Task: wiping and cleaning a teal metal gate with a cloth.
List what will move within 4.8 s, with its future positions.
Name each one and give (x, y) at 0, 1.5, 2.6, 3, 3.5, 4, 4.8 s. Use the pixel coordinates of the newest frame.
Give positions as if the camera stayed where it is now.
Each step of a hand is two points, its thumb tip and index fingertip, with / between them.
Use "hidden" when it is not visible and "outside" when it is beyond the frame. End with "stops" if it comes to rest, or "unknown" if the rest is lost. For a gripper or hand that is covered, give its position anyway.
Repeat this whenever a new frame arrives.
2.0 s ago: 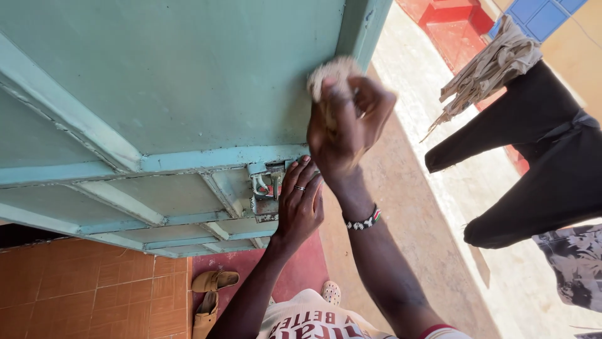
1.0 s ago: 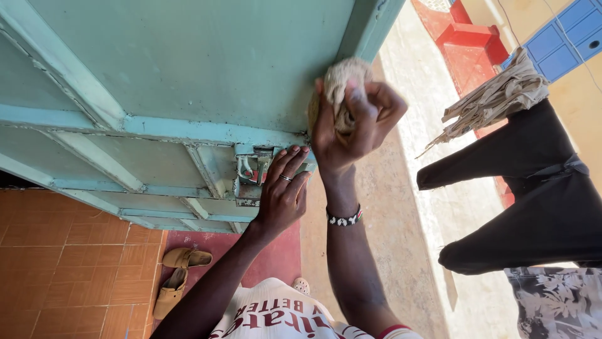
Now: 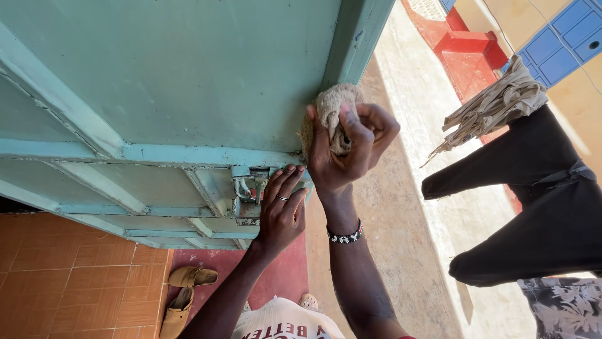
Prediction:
beige cleaning cloth: (333, 111) (324, 118) (327, 166) (330, 170) (333, 164) (333, 173) (345, 146)
right hand: (311, 111)/(343, 114) (303, 113)/(327, 117) (313, 166)/(340, 160) (319, 171)/(344, 157) (338, 170)/(353, 151) (329, 171)/(349, 156) (343, 150)/(355, 130)

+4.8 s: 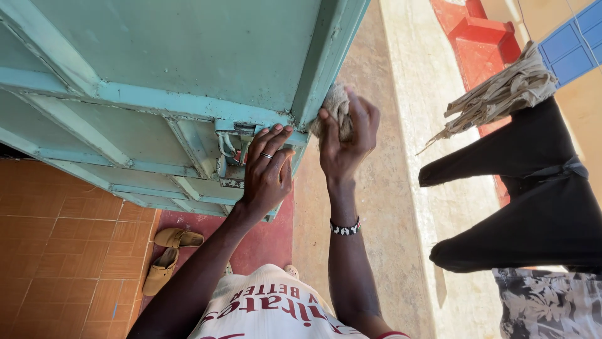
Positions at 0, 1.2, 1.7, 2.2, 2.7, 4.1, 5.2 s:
beige cleaning cloth: (335, 109) (350, 79) (328, 127) (330, 124) (316, 127) (350, 100) (301, 107)
right hand: (332, 114)/(348, 92) (347, 81)/(370, 60) (323, 128)/(335, 125) (326, 124)/(343, 121) (313, 127)/(330, 116) (350, 94)/(370, 96) (297, 94)/(324, 99)

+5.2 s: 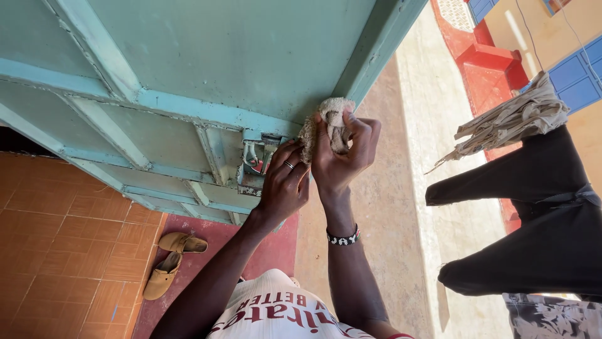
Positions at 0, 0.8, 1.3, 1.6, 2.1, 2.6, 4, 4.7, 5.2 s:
beige cleaning cloth: (329, 122) (375, 93) (357, 105) (341, 151) (329, 149) (335, 144) (330, 112) (357, 95) (369, 111)
left hand: (305, 168)/(310, 160) (306, 168)/(310, 164) (302, 165)/(307, 163) (297, 167)/(305, 167) (301, 167)/(309, 167) (300, 173)/(307, 172) (299, 177)/(304, 176) (297, 173)/(303, 173) (301, 169)/(309, 162)
right hand: (325, 110)/(351, 116) (365, 98)/(393, 87) (355, 111)/(365, 96) (343, 156)/(334, 143) (336, 166)/(321, 149) (339, 156)/(331, 138) (323, 125)/(337, 105) (356, 107)/(376, 90) (373, 117)/(389, 96)

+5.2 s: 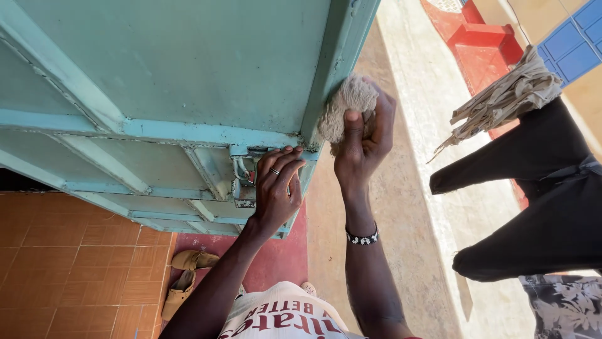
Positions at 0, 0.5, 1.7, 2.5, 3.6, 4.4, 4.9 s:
beige cleaning cloth: (347, 106) (379, 34) hidden hidden (373, 43) (319, 147) (310, 143)
right hand: (351, 111)/(364, 89) (391, 30)/(395, 1) outside unknown

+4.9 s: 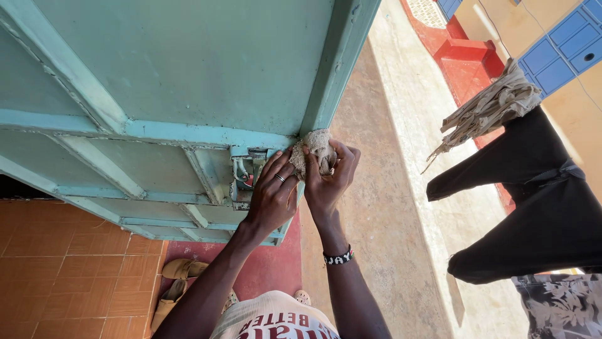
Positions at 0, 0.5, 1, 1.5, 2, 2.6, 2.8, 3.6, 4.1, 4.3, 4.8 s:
beige cleaning cloth: (313, 152) (306, 152) (305, 139) (302, 134) (305, 139) (319, 150) (341, 137) (316, 142) (317, 142) (333, 117) (323, 147)
left hand: (292, 180)/(295, 177) (283, 177)/(288, 173) (283, 177)/(289, 173) (285, 176)/(290, 165) (289, 182)/(292, 168) (293, 180)/(294, 171) (294, 177)/(294, 173) (287, 167)/(288, 165) stops
right hand: (309, 149)/(332, 139) (301, 155)/(320, 142) (304, 142)/(320, 130) (302, 138)/(315, 128) (307, 136)/(324, 133) (327, 156)/(335, 140) (344, 139)/(355, 127) (317, 137)/(332, 126) (320, 135)/(335, 125) (326, 113)/(346, 103) (333, 155)/(331, 135)

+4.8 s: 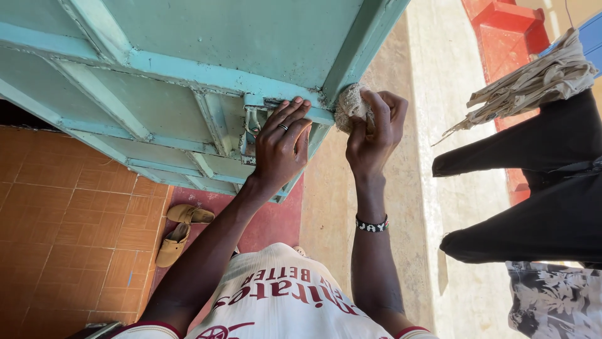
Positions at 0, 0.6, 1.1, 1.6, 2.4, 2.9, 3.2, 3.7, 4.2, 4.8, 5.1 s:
beige cleaning cloth: (351, 105) (341, 113) (347, 136) (358, 129) (356, 132) hidden hidden hidden hidden hidden hidden
left hand: (306, 125)/(307, 120) (309, 129)/(310, 125) (312, 130)/(313, 126) (311, 138)/(314, 135) (310, 141)/(310, 141) (309, 140)/(312, 141) (309, 141)/(313, 140) (307, 140)/(310, 140) (301, 137)/(311, 121) (292, 139)/(305, 123) (288, 138)/(303, 122)
right hand: (361, 116)/(363, 92) (344, 128)/(337, 112) (345, 136)/(345, 120) (346, 140)/(341, 124) (348, 134)/(344, 130) (334, 132)/(333, 127) (333, 129)/(333, 127) (331, 134)/(327, 129) (332, 139)/(337, 132) (318, 148)/(321, 131) (304, 150)/(311, 130)

